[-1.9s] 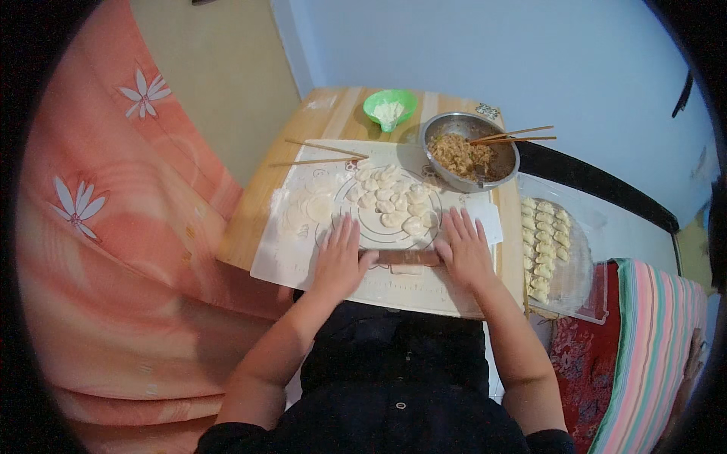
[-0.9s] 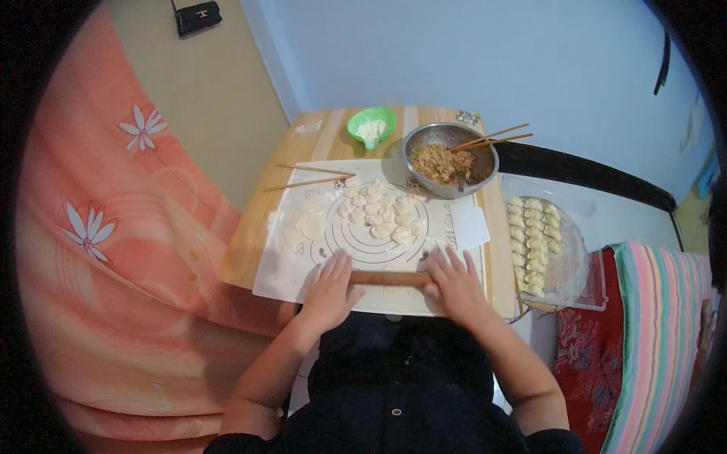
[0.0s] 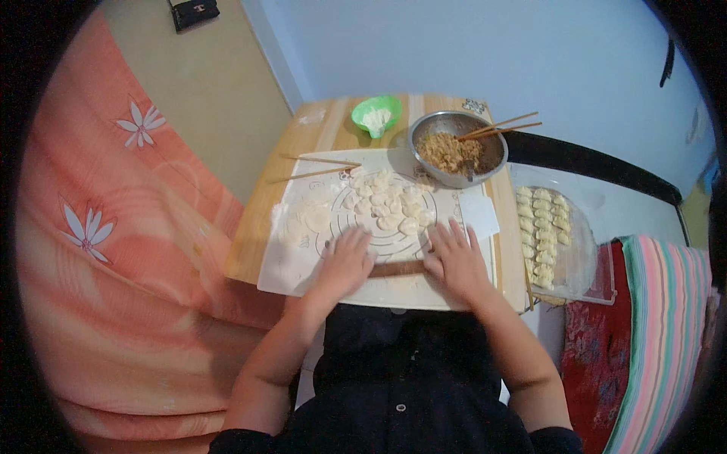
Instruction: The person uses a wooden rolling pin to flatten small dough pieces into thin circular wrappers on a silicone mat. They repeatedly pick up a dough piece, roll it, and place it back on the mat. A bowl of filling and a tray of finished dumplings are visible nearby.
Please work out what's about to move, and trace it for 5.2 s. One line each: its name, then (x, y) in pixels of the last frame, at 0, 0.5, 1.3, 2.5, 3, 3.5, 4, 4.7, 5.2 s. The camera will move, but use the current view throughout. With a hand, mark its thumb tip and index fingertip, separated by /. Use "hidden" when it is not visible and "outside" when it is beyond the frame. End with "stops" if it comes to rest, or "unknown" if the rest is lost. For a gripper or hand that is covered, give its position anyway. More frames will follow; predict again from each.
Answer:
wooden rolling pin: (398, 269) (405, 286) (425, 264) (396, 264) (394, 260) (400, 284) (388, 266) (401, 254) (401, 282)
small dough piece: (398, 276) (398, 265) (314, 204) (318, 213) stops
small dough piece: hidden hidden hidden (400, 270) (397, 265) (400, 266) (396, 274) (412, 255) (412, 261)
left hand: (371, 254)/(366, 231) (399, 269)/(396, 256) (321, 208)/(327, 194) (370, 257)/(365, 229) (374, 267)/(357, 235) (400, 273)/(401, 264) (364, 257)/(350, 232) (379, 235)/(365, 211) (410, 267)/(407, 252)
right hand: (430, 257)/(435, 230) (447, 288)/(440, 269) (482, 280)/(483, 262) (433, 271)/(434, 246) (423, 264)/(433, 229) (439, 289)/(432, 271) (414, 262)/(425, 226) (429, 241)/(438, 212) (441, 284)/(438, 267)

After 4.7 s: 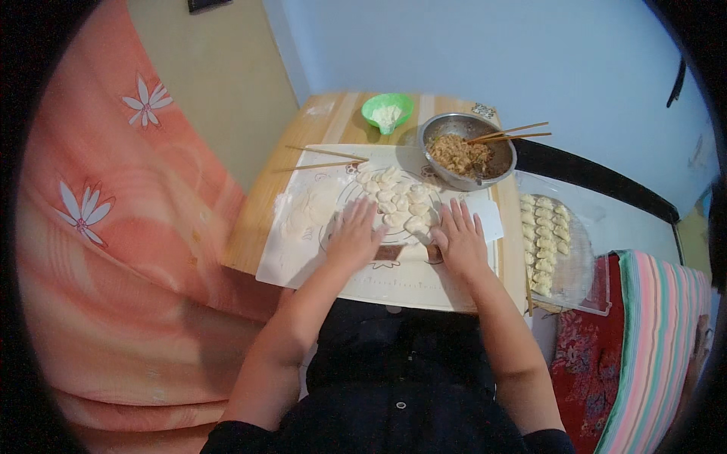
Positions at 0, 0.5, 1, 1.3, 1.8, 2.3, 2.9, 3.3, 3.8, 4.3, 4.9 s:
wooden rolling pin: (403, 253) (403, 281) (403, 286) (409, 295) (450, 308) (448, 314) (470, 279) (423, 264) (434, 267) (466, 221) (463, 225)
small dough piece: (413, 254) (414, 261) (416, 262) (426, 249) (469, 259) (440, 273) (431, 276) (431, 277) (391, 257) (323, 207) (323, 207)
left hand: (383, 233)/(370, 207) (412, 266)/(409, 251) (415, 264)/(418, 255) (419, 250)/(421, 242) (449, 263)/(462, 255) (423, 292)/(446, 273) (410, 278)/(422, 261) (392, 247)/(385, 222) (400, 283)/(402, 255) (383, 292)/(373, 255) (383, 248)/(372, 220)
right hand: (432, 242)/(443, 213) (443, 285)/(440, 268) (448, 290)/(446, 273) (459, 302)/(459, 284) (498, 328)/(506, 310) (499, 331)/(506, 314) (504, 320)/(517, 302) (455, 267)/(462, 240) (483, 290)/(485, 271) (490, 271)/(500, 258) (487, 274)/(497, 261)

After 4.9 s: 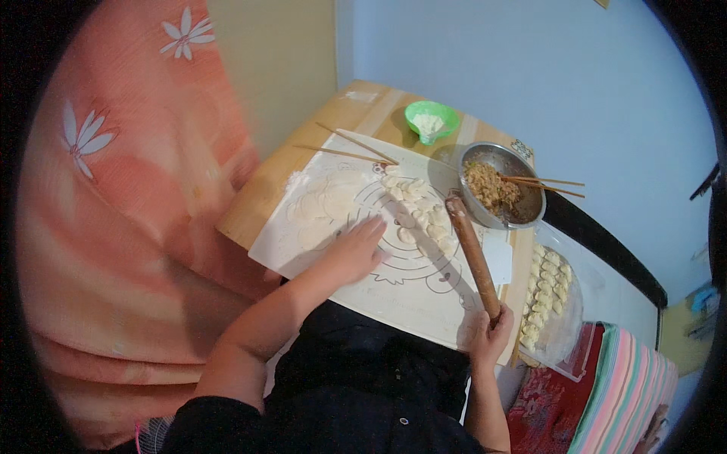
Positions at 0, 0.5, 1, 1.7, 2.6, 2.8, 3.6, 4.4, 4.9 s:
wooden rolling pin: (474, 258) (458, 259) (413, 267) (397, 290) (408, 342) (398, 335) (414, 291) (419, 299) (408, 274)
small dough piece: (378, 230) (411, 297) (423, 289) (426, 293) (464, 306) (435, 301) (426, 297) (437, 287) (426, 297)
left hand: (387, 258)/(384, 226) (413, 320)/(424, 285) (400, 240)/(397, 208) (411, 298)/(419, 269) (435, 298)/(445, 297) (399, 293)/(416, 291) (390, 286)/(387, 249) (417, 291)/(424, 278) (396, 240)/(397, 218)
right hand: (483, 314)/(496, 303) (479, 313)/(492, 300) (445, 268)/(470, 242) (440, 313)/(447, 293) (455, 364)/(464, 345) (451, 354)/(459, 334) (446, 302)/(462, 269) (452, 315)/(456, 297) (447, 259)/(467, 235)

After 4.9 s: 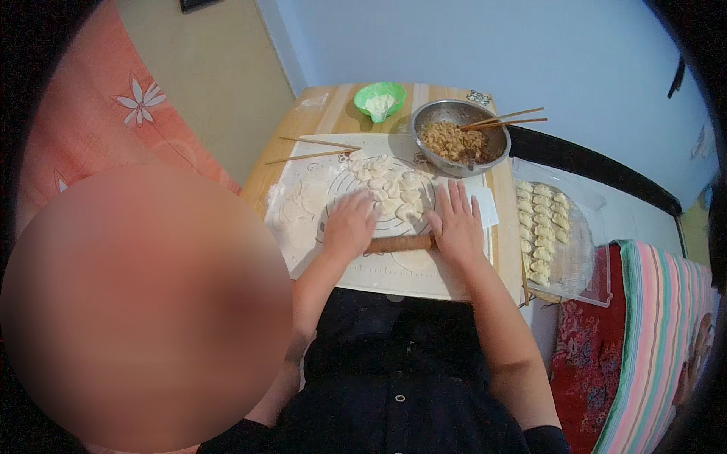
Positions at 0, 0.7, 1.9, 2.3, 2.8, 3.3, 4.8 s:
wooden rolling pin: (398, 244) (411, 277) (454, 214) (417, 238) (415, 237) (419, 283) (419, 259)
small dough piece: (412, 258) (418, 251) (333, 214) stops
small dough piece: hidden hidden (418, 265) (422, 248) (424, 252) (428, 256) (431, 264)
left hand: (376, 216)/(372, 197) (408, 259)/(410, 246) (438, 289)/(434, 250) (403, 217)/(390, 187) (398, 220)/(381, 187) (422, 254)/(434, 241) (394, 269)/(387, 233)
right hand: (429, 219)/(442, 192) (457, 277)/(456, 258) (482, 259)/(494, 240) (444, 232)/(460, 201) (443, 225)/(461, 199) (466, 296)/(459, 277) (446, 276)/(462, 238)

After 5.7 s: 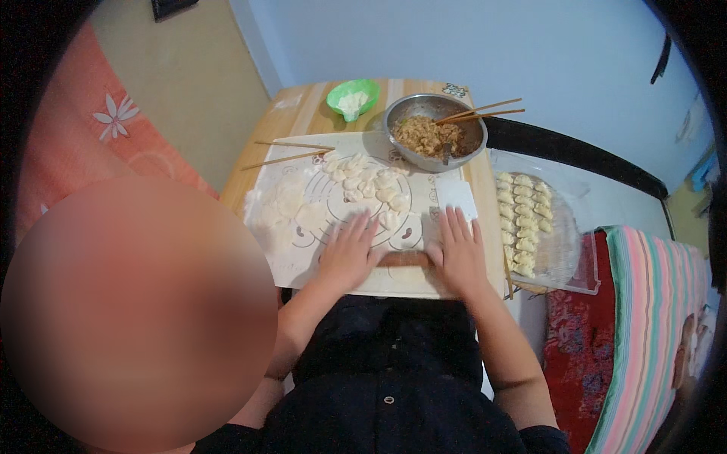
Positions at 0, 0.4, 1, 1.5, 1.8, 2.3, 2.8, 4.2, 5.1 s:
wooden rolling pin: (399, 259) (391, 276) (393, 270) (436, 222) (437, 221) (444, 209) (441, 210) (403, 262) (413, 292)
small dough piece: (406, 267) (412, 249) (366, 229) (331, 221) (312, 217) stops
small dough piece: hidden hidden hidden (339, 179) (344, 225) (434, 247) (422, 251) (417, 248) (449, 230)
left hand: (382, 251)/(375, 221) (411, 265)/(409, 250) (364, 224)/(364, 218) (332, 192)/(341, 177) (345, 242)/(350, 227) (435, 264)/(438, 243) (423, 261)/(421, 229) (385, 282)/(382, 240) (448, 233)/(449, 232)
right hand: (429, 253)/(446, 217) (440, 293)/(443, 262) (455, 279)/(453, 258) (476, 263)/(485, 244) (476, 263)/(487, 244) (476, 259)/(490, 241) (476, 257)/(489, 240) (453, 285)/(455, 255) (463, 307)/(465, 287)

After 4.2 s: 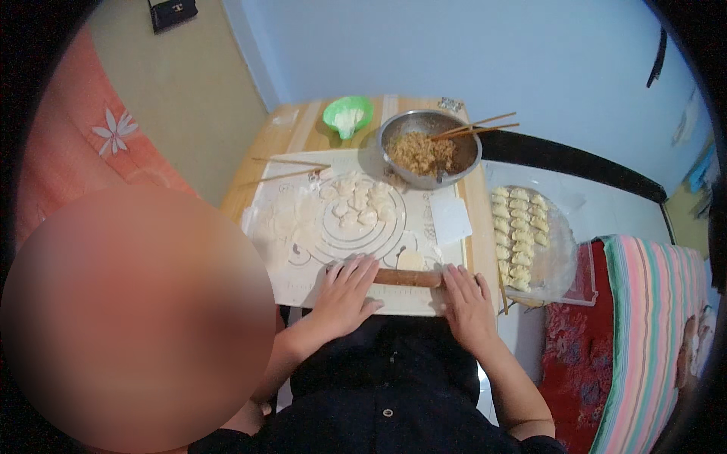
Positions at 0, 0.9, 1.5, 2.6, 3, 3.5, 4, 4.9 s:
wooden rolling pin: (396, 277) (406, 307) (389, 282) (389, 296) (384, 263) (377, 296) (378, 291) (432, 229)
small dough piece: (410, 263) (444, 245) (397, 276) (399, 265) (394, 280) (396, 270) (370, 243) (304, 212)
left hand: (379, 297)/(376, 256) (441, 248)/(442, 247) (366, 273)/(369, 249) (397, 274)/(403, 262) (364, 237)/(355, 214) (391, 274)/(394, 255) (371, 240)/(369, 233) (341, 257)/(345, 242)
right hand: (447, 299)/(448, 270) (457, 321)/(458, 301) (433, 281)/(432, 256) (434, 302)/(430, 284) (415, 249)/(428, 216) (427, 307)/(427, 284) (439, 293)/(435, 275) (466, 274)/(479, 257)

